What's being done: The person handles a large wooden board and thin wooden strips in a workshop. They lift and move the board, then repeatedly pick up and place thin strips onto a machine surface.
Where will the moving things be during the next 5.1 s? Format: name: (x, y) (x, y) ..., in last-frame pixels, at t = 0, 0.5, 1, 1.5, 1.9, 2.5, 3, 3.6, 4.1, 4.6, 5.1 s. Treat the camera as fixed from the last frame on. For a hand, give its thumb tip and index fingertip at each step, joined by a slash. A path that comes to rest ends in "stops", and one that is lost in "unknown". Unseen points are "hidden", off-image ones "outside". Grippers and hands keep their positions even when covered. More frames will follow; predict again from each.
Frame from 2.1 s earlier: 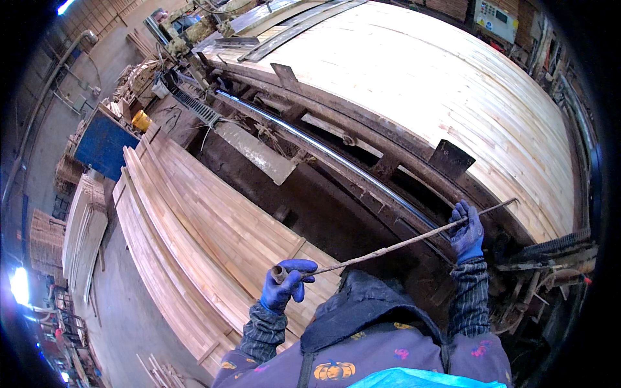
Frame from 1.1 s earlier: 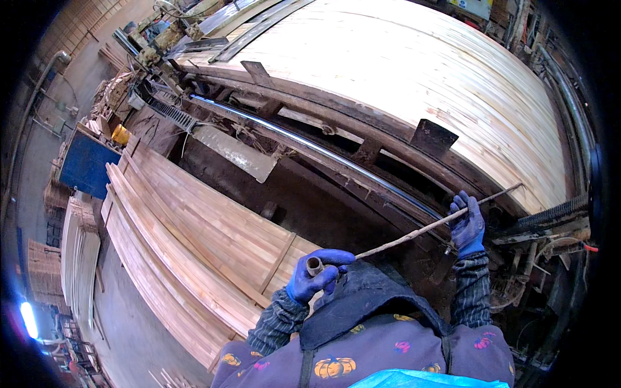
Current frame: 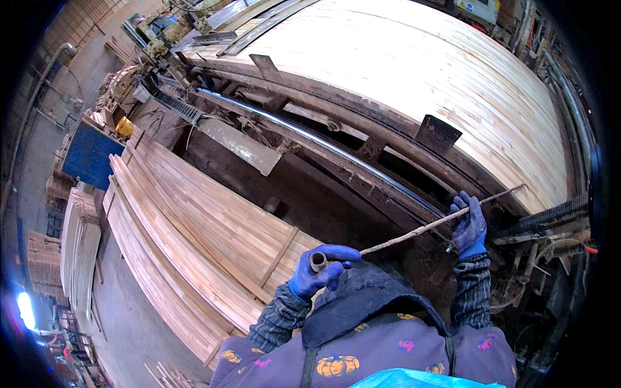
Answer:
long metal hook rod with T-handle: (427, 228) (437, 162) (374, 100) (289, 72) (247, 97) (227, 105) (214, 110) (225, 123) (228, 122) (228, 115) (248, 93)
left hand: (340, 267)/(351, 254) (405, 267)/(413, 245) (446, 220)/(454, 175) (373, 127)/(362, 93) (304, 140)/(297, 128) (244, 151)/(236, 146) (210, 159)/(206, 158) (209, 187)/(216, 191) (225, 189)/(226, 192) (246, 197)/(243, 193) (253, 191)/(246, 179)
right hand: (476, 198)/(463, 194) (444, 124)/(437, 111) (365, 90)/(354, 86) (282, 67)/(279, 73) (246, 102)/(246, 100) (224, 108)/(225, 106) (216, 88)/(211, 95) (225, 105)/(222, 111) (227, 103)/(223, 110) (221, 106)/(218, 112) (237, 82)/(233, 86)

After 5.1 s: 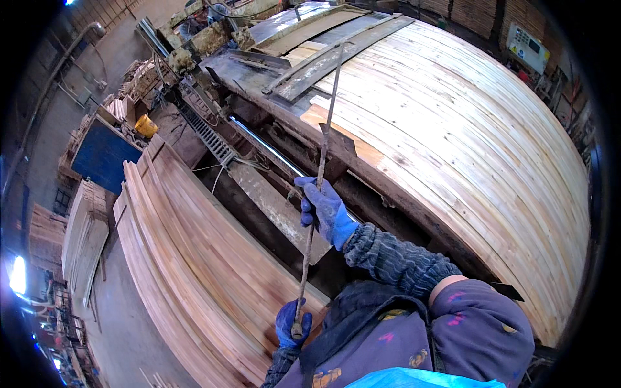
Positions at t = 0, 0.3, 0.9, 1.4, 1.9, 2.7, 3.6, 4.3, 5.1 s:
long metal hook rod with T-handle: (318, 194) (339, 185) (336, 179) (308, 149) (332, 99) (323, 86) (364, 96) (367, 89) (355, 86)
left hand: (309, 315)/(302, 302) (317, 314)/(311, 302) (314, 311)/(308, 298) (345, 249)/(343, 227) (362, 165)/(368, 136) (361, 127)/(357, 118) (427, 157)/(429, 145) (430, 160)/(432, 147) (421, 155)/(420, 142)
right hand: (308, 185)/(299, 184) (328, 180)/(320, 178) (325, 170)/(320, 163) (291, 114)/(291, 116) (309, 75)/(309, 78) (305, 76)/(305, 79) (346, 82)/(352, 99) (360, 91)/(357, 89) (346, 83)/(346, 76)

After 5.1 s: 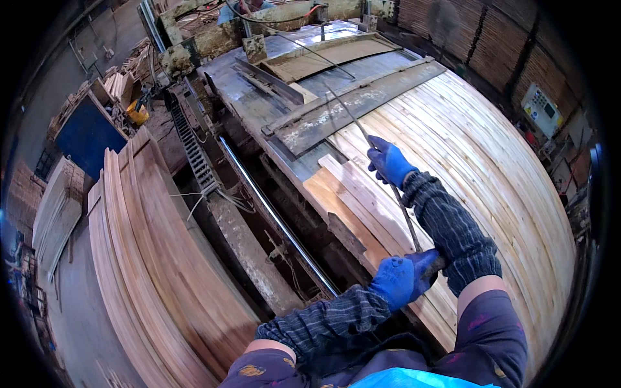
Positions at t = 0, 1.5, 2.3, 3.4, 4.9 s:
long metal hook rod with T-handle: (383, 165) (393, 186) (368, 165) (383, 159) (393, 156)
left hand: (436, 278)/(438, 260) (456, 304)/(457, 285) (427, 291)/(429, 269) (460, 288)/(463, 261) (410, 266)/(411, 243)
right hand: (370, 153)/(370, 140) (383, 182)/(381, 165) (342, 132)/(342, 121) (378, 158)/(367, 143) (390, 157)/(381, 140)

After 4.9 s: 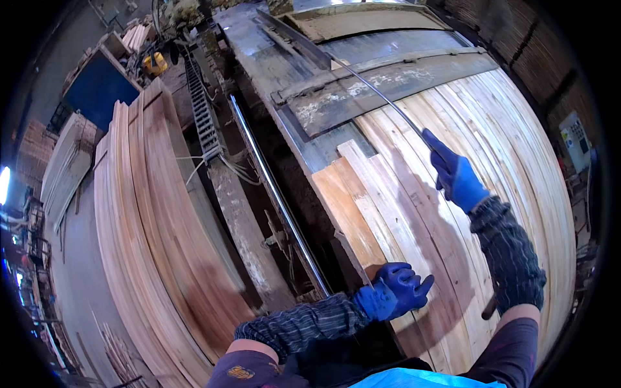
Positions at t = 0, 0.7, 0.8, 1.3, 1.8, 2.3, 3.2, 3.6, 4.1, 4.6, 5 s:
long metal hook rod with T-handle: (439, 160) (395, 122) (398, 126) (449, 163) (444, 174) (444, 185) (466, 291) (464, 292) (445, 250) (441, 191) (432, 199)
long worn metal hold-down plate: (393, 85) (393, 85) (393, 85) (393, 85) (393, 85) (393, 85) (404, 78) (390, 61) (368, 60) (355, 59) (343, 63)
left hand: (419, 300)/(429, 275) (408, 303)/(424, 280) (406, 305)/(425, 281) (408, 308)/(427, 279) (411, 307)/(428, 277) (414, 304)/(427, 278) (337, 126)/(338, 89) (321, 86)/(325, 76) (317, 70)/(314, 58) (312, 64)/(308, 51) (310, 58)/(306, 44)
right hand: (436, 161)/(429, 135) (390, 122)/(385, 108) (395, 126)/(390, 111) (444, 172)/(445, 161) (441, 183)/(437, 155) (440, 192)/(435, 159) (461, 309)/(469, 293) (456, 312)/(468, 294) (444, 268)/(453, 239) (445, 210)/(441, 184) (440, 220)/(430, 187)

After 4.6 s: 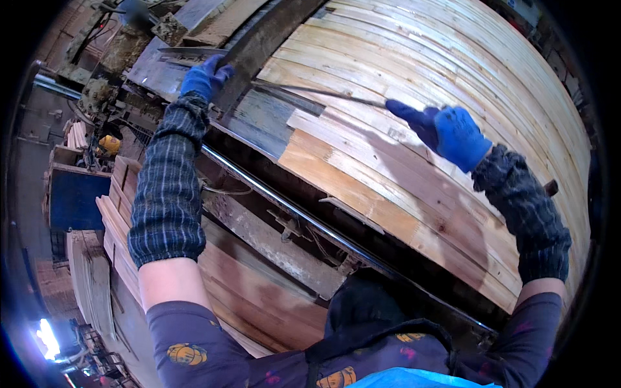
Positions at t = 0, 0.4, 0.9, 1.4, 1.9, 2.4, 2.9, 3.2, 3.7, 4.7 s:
long metal hook rod with T-handle: (403, 109) (397, 121) (375, 140) (345, 162) (353, 169) (370, 163) (386, 183) (400, 224) (424, 200) (487, 186)
long worn metal hold-down plate: (262, 39) (253, 48) (254, 48) (257, 39) (268, 34) (273, 30) (275, 27) (273, 32) (278, 26) (313, 3)
left hand: (228, 68)/(218, 59) (223, 64)/(214, 55) (226, 62)/(216, 54) (226, 60)/(216, 51) (231, 59)/(219, 50) (231, 62)/(220, 53) (230, 63)/(220, 55) (231, 62)/(222, 53) (235, 62)/(225, 51) (249, 69)/(242, 68)
right hand: (418, 124)/(399, 102) (418, 136)/(389, 112) (373, 156)/(361, 131) (348, 184)/(340, 153) (358, 189)/(345, 160) (380, 184)/(360, 146) (398, 210)/(383, 169) (414, 251)/(393, 207) (436, 225)/(423, 189) (488, 205)/(489, 177)

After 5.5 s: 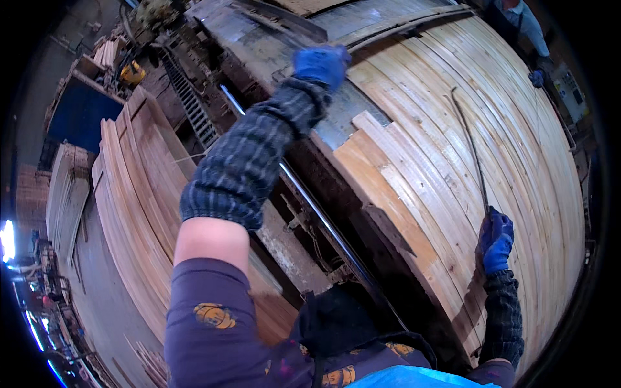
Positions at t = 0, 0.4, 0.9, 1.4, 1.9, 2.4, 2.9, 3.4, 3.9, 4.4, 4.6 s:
long metal hook rod with T-handle: (487, 209) (502, 218) (501, 212) (473, 179) (473, 187) (471, 174) (466, 386) outside outside outside outside
left hand: (346, 60)/(337, 54) (285, 176)/(287, 155) (212, 316)/(206, 309) (144, 104)/(137, 93) (157, 9)/outside (241, 82)/(238, 50) (453, 306)/(474, 295) (458, 295)/(478, 279) (454, 289)/(475, 278) (444, 353)/(457, 349) (467, 366)/(480, 364)
right hand: (492, 221)/(493, 211) (504, 229)/(504, 223) (502, 224)/(503, 216) (482, 194)/(481, 183) (469, 189)/(475, 190) (462, 171)/(465, 174) outside/(465, 385) outside outside outside outside

